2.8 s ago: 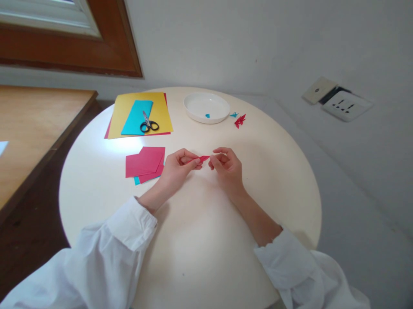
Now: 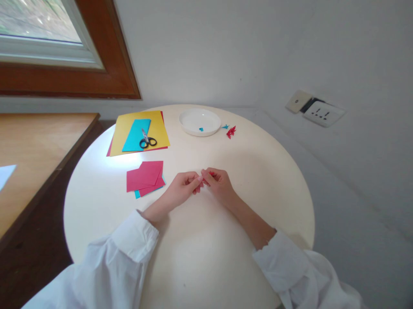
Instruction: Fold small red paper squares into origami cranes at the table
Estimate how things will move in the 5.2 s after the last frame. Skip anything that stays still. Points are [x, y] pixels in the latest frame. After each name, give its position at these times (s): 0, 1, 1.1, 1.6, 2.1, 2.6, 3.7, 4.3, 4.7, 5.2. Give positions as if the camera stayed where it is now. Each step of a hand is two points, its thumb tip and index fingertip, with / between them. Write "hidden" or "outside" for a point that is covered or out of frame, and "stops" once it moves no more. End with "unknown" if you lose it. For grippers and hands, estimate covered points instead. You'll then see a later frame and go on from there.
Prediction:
partly folded red paper crane: [201, 180] [200, 178] [201, 178] [201, 177] [201, 177] [201, 177] [199, 171] [197, 170] stops
left hand: [205, 176]/[200, 190] [202, 172]/[193, 187] [200, 171]/[192, 187] [199, 171]/[192, 186] [200, 172]/[191, 186] [200, 172]/[191, 186] [191, 164]/[190, 181] [201, 173]/[199, 177] stops

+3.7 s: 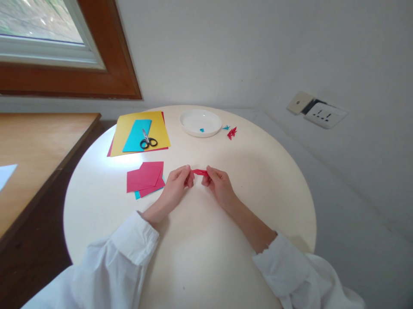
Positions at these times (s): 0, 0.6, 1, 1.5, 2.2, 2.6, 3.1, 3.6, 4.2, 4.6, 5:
left hand: [192, 165]/[191, 182] [202, 174]/[199, 178] [200, 173]/[198, 176] [199, 174]/[199, 175] [195, 176]/[195, 174] [197, 174]/[195, 175] [201, 174]/[197, 176] [200, 176]/[198, 176] [197, 177]/[196, 178] [195, 178]/[194, 179] [199, 176]/[196, 179]
right hand: [207, 165]/[207, 182] [203, 168]/[203, 183] [201, 169]/[203, 186] [200, 170]/[202, 186] [203, 172]/[202, 175] [201, 172]/[199, 174] [201, 173]/[199, 173] [200, 173]/[201, 173] [199, 175]/[201, 176] stops

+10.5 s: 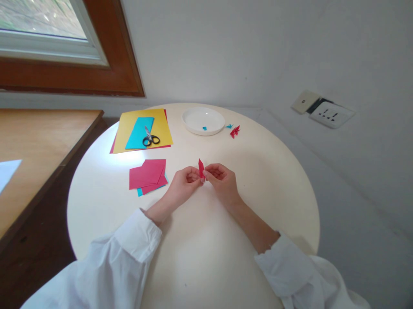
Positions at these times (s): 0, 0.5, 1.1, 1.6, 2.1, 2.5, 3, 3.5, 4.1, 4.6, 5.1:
left hand: [206, 180]/[202, 178] [203, 172]/[200, 175] [202, 173]/[198, 168] [203, 175]/[201, 173] [204, 175]/[202, 172] [205, 175]/[203, 174] [206, 174]/[202, 175] [206, 174]/[200, 172] [206, 174]/[202, 174] [205, 173]/[202, 176] [203, 170]/[199, 171]

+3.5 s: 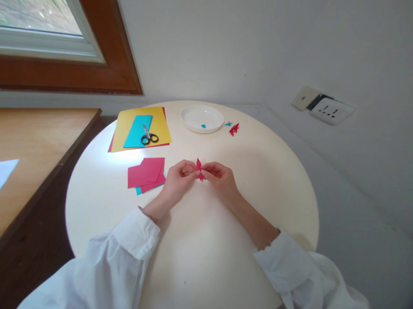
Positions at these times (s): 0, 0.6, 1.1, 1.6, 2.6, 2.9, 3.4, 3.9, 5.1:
right hand: [201, 172]/[203, 170] [200, 172]/[205, 168] [200, 171]/[201, 172] [198, 172]/[200, 173] [196, 175]/[198, 181] [198, 173]/[200, 179] [203, 169]/[201, 166] [202, 170]/[202, 171] [202, 171]/[201, 169]

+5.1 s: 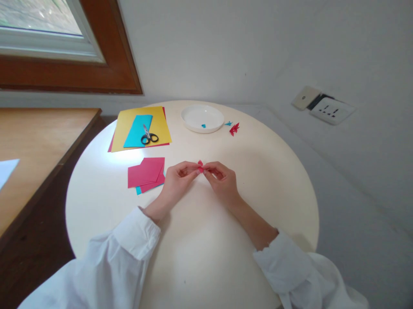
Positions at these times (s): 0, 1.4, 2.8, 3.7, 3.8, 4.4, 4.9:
left hand: [203, 170]/[201, 168] [203, 170]/[195, 171] [204, 173]/[194, 173] [206, 175]/[202, 183] [208, 176]/[204, 184] [209, 176]/[210, 180] [206, 174]/[205, 179]

